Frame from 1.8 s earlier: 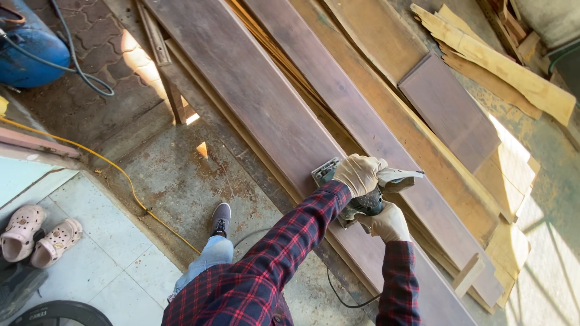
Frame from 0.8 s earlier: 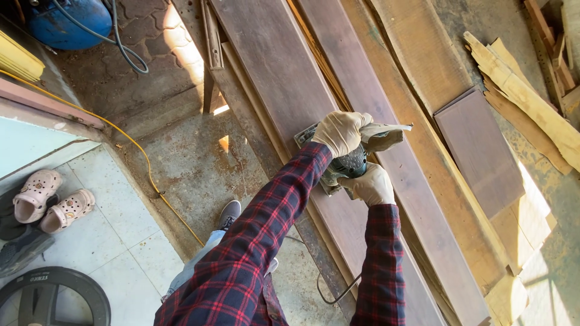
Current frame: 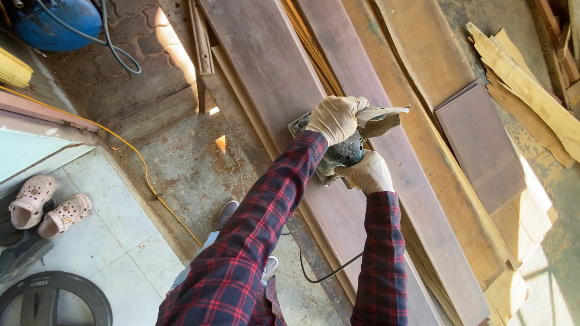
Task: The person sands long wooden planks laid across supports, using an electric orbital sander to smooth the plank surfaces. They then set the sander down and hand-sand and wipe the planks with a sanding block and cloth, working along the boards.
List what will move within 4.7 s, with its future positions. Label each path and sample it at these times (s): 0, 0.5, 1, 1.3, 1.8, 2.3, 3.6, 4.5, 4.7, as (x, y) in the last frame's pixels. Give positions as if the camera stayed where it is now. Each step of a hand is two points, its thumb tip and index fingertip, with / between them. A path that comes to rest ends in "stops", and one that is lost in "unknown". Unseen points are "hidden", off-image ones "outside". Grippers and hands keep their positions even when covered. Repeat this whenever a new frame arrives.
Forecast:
green electric orbital sander: (331, 150) (373, 190) (391, 211) (385, 196) (361, 144) (338, 101) (373, 201) (426, 297) (430, 305)
worn folded sandpaper sheet: (379, 120) (429, 176) (449, 205) (442, 184) (414, 118) (386, 70) (425, 189) (492, 321) outside
left hand: (359, 110)/(364, 105) (410, 161)/(412, 160) (429, 194)/(437, 187) (421, 172)/(429, 167) (395, 106)/(399, 104) (368, 61)/(371, 57) (412, 176)/(418, 173) (476, 298)/(478, 297) (479, 309)/(481, 308)
right hand: (336, 170)/(347, 172) (377, 214)/(384, 215) (393, 236)/(399, 237) (388, 219)/(395, 219) (365, 167)/(372, 164) (340, 123)/(350, 124) (373, 224)/(380, 227) (419, 323)/(426, 325) outside

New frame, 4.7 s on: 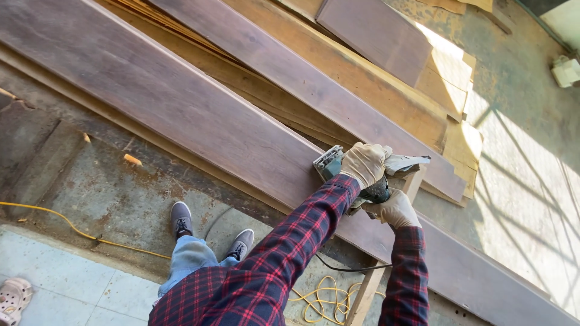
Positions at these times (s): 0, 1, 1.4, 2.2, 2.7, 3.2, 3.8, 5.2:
green electric orbital sander: (354, 180) (378, 193) (374, 187) (356, 179) (337, 171) (291, 154) (215, 115) (263, 139)
worn folded sandpaper sheet: (403, 164) (425, 177) (422, 171) (397, 157) (375, 145) (324, 123) (232, 78) (279, 103)
left hand: (385, 157)/(386, 155) (403, 170)/(402, 168) (399, 166)/(398, 165) (376, 154)/(375, 153) (355, 141)/(355, 140) (306, 121)/(307, 119) (216, 78)/(218, 72) (268, 101)/(264, 98)
right hand: (364, 206)/(372, 207) (394, 218)/(401, 216) (392, 214)/(398, 212) (372, 202)/(378, 199) (353, 193)/(362, 191) (307, 175)/(317, 173) (223, 135)/(231, 127) (281, 164)/(285, 160)

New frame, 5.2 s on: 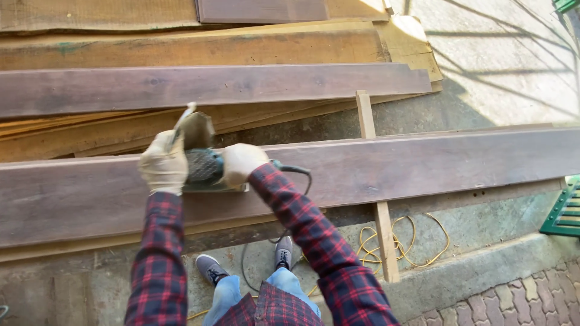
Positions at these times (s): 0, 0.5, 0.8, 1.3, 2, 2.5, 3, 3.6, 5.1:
green electric orbital sander: (201, 170) (340, 158) (378, 156) (390, 155) (306, 150) (235, 158) (139, 177) (137, 184) (334, 193)
worn folded sandpaper sheet: (193, 128) (352, 120) (401, 124) (404, 123) (309, 114) (233, 118) (118, 133) (121, 150) (363, 170)
left hand: (181, 134)/(175, 133) (337, 126)/(337, 121) (385, 130)/(385, 125) (386, 128)/(391, 120) (297, 117)/(295, 116) (220, 130)/(218, 120) (107, 148)/(104, 141) (102, 161)/(103, 155) (344, 177)/(342, 172)
right hand: (233, 181)/(236, 174) (367, 171)/(360, 160) (398, 175)/(397, 166) (409, 176)/(400, 163) (327, 168)/(322, 154) (257, 170)/(259, 159) (168, 188)/(175, 175) (170, 197)/(169, 191) (363, 204)/(368, 196)

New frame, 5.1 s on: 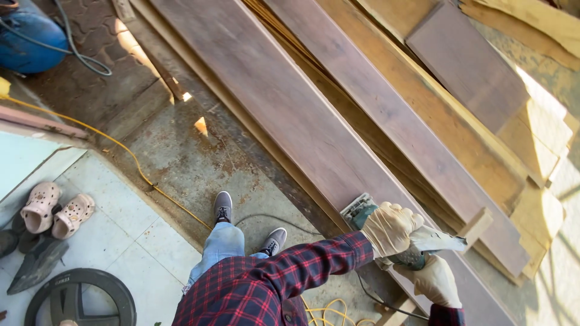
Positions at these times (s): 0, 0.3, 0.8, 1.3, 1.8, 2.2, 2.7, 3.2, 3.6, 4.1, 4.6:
green electric orbital sander: (385, 234) (357, 208) (310, 140) (259, 93) (233, 50) (195, 9) outside (205, 1) (291, 70) (233, 5) outside
worn folded sandpaper sheet: (436, 240) (403, 201) (346, 117) (285, 62) (255, 16) outside outside outside outside outside outside
left hand: (413, 229)/(415, 224) (380, 193)/(384, 187) (326, 114)/(328, 109) (269, 58)/(270, 53) (238, 16)/(241, 5) outside outside outside outside outside outside
right hand: (396, 268)/(404, 268) (368, 235)/(375, 233) (324, 167)/(333, 165) (269, 116)/(279, 116) (241, 70)/(252, 73) (200, 26)/(215, 23) outside (207, 17)/(215, 18) (278, 84)/(293, 86) (245, 23)/(245, 20) outside

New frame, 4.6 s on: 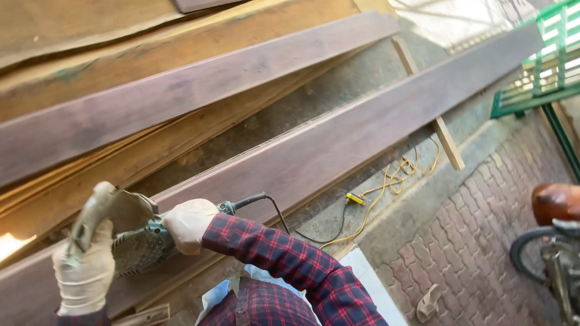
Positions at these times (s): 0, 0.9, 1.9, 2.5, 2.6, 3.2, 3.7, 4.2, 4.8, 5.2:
green electric orbital sander: (143, 249) (309, 156) (150, 269) (2, 325) outside (144, 235) (110, 259) outside (93, 260) (180, 229)
worn folded sandpaper sheet: (113, 210) (335, 121) (139, 228) outside outside (104, 183) (44, 209) outside (32, 208) (154, 180)
left hand: (107, 226)/(103, 217) (315, 130)/(313, 126) (124, 241)/(121, 242) outside outside (93, 204)/(91, 200) (38, 232)/(37, 228) outside (22, 232)/(22, 228) (143, 198)/(140, 196)
right hand: (192, 240)/(181, 234) (337, 166)/(340, 153) (182, 265)/(188, 250) (30, 325)/(37, 306) outside/(29, 308) (177, 227)/(178, 214) (137, 250)/(141, 236) (21, 318)/(18, 299) (128, 252)/(128, 240) (212, 221)/(219, 207)

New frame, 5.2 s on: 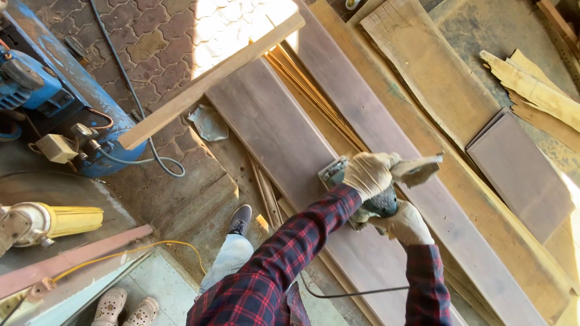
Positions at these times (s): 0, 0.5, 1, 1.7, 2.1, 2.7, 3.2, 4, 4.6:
green electric orbital sander: (362, 195) (402, 263) (378, 224) (278, 101) (264, 94) (276, 132) (237, 96) (284, 162) (360, 239)
worn folded sandpaper sheet: (416, 170) (468, 270) (434, 214) (305, 48) (286, 38) (307, 86) (254, 34) (317, 122) (418, 233)
left hand: (397, 165)/(396, 162) (441, 254)/(443, 252) (411, 204)/(411, 203) (290, 48)/(286, 58) (270, 37)/(273, 37) (285, 82)/(288, 85) (240, 36)/(244, 40) (300, 122)/(297, 121) (396, 226)/(391, 222)
right hand: (370, 220)/(381, 223) (410, 294)/(420, 297) (385, 250)/(394, 253) (283, 118)/(292, 121) (267, 113)/(277, 111) (279, 148)/(287, 148) (239, 116)/(252, 112) (288, 182)/(298, 178) (371, 271)/(380, 274)

